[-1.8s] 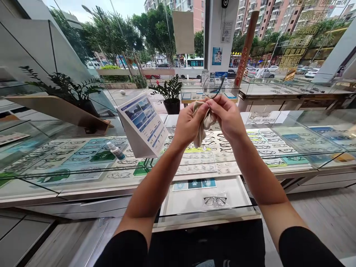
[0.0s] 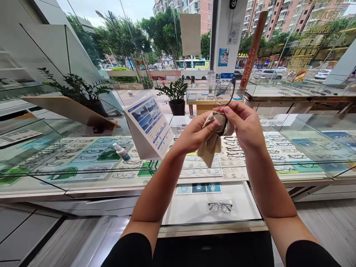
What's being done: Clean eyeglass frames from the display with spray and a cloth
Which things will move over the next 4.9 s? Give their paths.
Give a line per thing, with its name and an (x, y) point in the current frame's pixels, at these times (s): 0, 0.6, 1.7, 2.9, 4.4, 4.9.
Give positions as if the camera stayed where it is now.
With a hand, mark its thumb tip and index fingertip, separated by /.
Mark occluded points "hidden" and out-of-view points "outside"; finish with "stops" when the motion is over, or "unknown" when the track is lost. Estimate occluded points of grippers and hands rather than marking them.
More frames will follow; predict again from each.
beige cleaning cloth: (212, 139) (206, 133) (202, 134) (203, 136) (184, 132) (190, 136)
dark half-rim eyeglasses: (222, 108) (223, 107) (211, 121) (211, 123) (222, 119) (220, 122)
left hand: (224, 123)/(225, 122) (207, 105)/(209, 120) (212, 119)/(205, 119) (210, 109)/(203, 121) (183, 101)/(184, 109) (219, 140)/(209, 102)
right hand: (223, 107)/(223, 111) (223, 105)/(223, 111) (210, 124)/(215, 131) (211, 128)/(214, 133) (227, 121)/(227, 124) (227, 124)/(227, 130)

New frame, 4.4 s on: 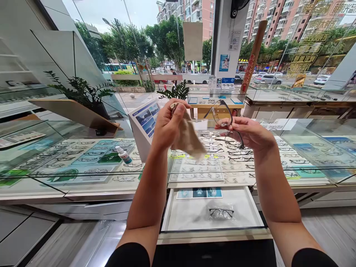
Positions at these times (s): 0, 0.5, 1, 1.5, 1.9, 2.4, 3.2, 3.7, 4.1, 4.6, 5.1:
beige cleaning cloth: (188, 136) (194, 141) (195, 141) (186, 133) (185, 135) (183, 138) (182, 143) (183, 139) (183, 140) (180, 140) (182, 137)
dark half-rim eyeglasses: (225, 124) (224, 127) (224, 130) (216, 106) (211, 103) (213, 101) (213, 104) (210, 105) stops
left hand: (188, 107)/(188, 114) (222, 145)/(213, 107) (225, 146)/(217, 115) (208, 120)/(188, 96) (204, 114)/(184, 94) (203, 114)/(186, 98) (203, 113)/(189, 105) stops
right hand: (230, 126)/(230, 129) (230, 129)/(230, 135) (232, 132)/(231, 140) (244, 116)/(249, 97) (229, 119)/(244, 93) (232, 116)/(241, 94) (231, 116)/(240, 94) (227, 115)/(230, 101) (228, 115)/(233, 100) stops

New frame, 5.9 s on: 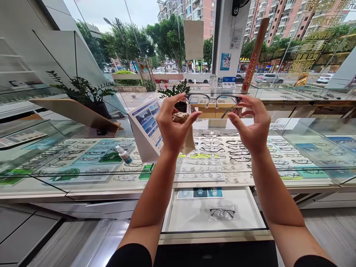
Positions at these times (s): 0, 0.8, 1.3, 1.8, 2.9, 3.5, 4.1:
beige cleaning cloth: (186, 132) (190, 130) (188, 128) (190, 130) (194, 140) (189, 147) (188, 144)
dark half-rim eyeglasses: (212, 102) (211, 101) (214, 103) (215, 107) (214, 118) (216, 126) (235, 113)
left hand: (201, 115)/(186, 96) (204, 115)/(182, 93) (205, 116)/(183, 95) (207, 119)/(184, 96) (219, 130)/(209, 103) (216, 136)/(211, 108) (211, 124)/(201, 100)
right hand: (228, 115)/(236, 96) (227, 115)/(236, 93) (239, 109)/(238, 92) (250, 106)/(242, 103) (222, 121)/(221, 122) (220, 130)/(220, 132) (235, 113)/(236, 114)

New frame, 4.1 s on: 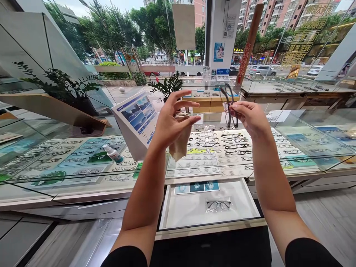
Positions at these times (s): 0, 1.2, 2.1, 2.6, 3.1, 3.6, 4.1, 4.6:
beige cleaning cloth: (180, 141) (183, 140) (183, 141) (179, 141) (176, 143) (170, 147) (183, 156) (186, 152)
thin black-framed eyeglasses: hidden hidden hidden hidden hidden (215, 127) (208, 130) (204, 128)
left hand: (204, 119)/(193, 93) (205, 122)/(201, 103) (206, 124)/(201, 106) (204, 124)/(200, 105) (202, 125)/(199, 106) (197, 127)/(194, 123) (210, 135)/(210, 132) (210, 132)/(202, 127)

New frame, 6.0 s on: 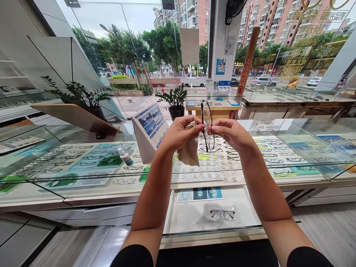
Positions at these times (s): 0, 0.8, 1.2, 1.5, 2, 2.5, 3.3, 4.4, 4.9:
beige cleaning cloth: (189, 148) (181, 133) (183, 144) (190, 158) (190, 160) (179, 154) hidden hidden (204, 141)
thin black-framed eyeglasses: (207, 126) (213, 128) (217, 123) (218, 120) (230, 108) (235, 106) (236, 106) (244, 103) (235, 114)
small spray bottle with teal label: (126, 157) (126, 157) (126, 157) (126, 157) (126, 157) (126, 157) (126, 157) hidden (182, 118)
left hand: (210, 128)/(201, 129) (188, 116)/(190, 118) (196, 119)/(195, 120) (212, 135)/(218, 129) (212, 139)/(215, 139) (199, 123)/(201, 126) (122, 151)/(109, 150) unknown
right hand: (211, 128)/(211, 130) (217, 129)/(220, 132) (222, 119)/(225, 122) (221, 118)/(224, 121) (234, 108)/(233, 110) (239, 105)/(239, 107) (242, 105)/(242, 107) (249, 101)/(250, 105) (235, 109)/(236, 113)

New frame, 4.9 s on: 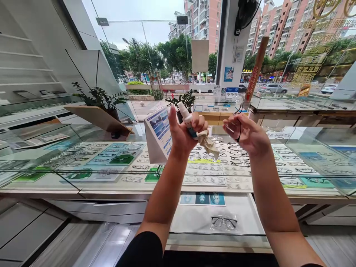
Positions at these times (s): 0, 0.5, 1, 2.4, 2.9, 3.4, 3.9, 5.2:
beige cleaning cloth: (207, 143) (199, 144) (199, 148) (153, 142) hidden hidden hidden (209, 143)
thin black-framed eyeglasses: (238, 119) (211, 127) (210, 129) (225, 120) (224, 120) (224, 120) (228, 120) (227, 117)
small spray bottle with teal label: (188, 121) (186, 128) (197, 128) (149, 107) (133, 146) (136, 153) stops
left hand: (192, 104)/(211, 117) (182, 111)/(198, 135) (200, 113)/(198, 138) (157, 107)/(160, 110) (140, 147)/(134, 150) (143, 156)/(137, 158) (128, 165)/(119, 166) (213, 122)/(207, 119)
right hand: (238, 115)/(239, 118) (209, 130)/(213, 134) (208, 131)/(211, 135) (225, 119)/(229, 123) (223, 120)/(227, 124) (224, 120)/(228, 124) (227, 119)/(230, 122) (228, 117)/(231, 123)

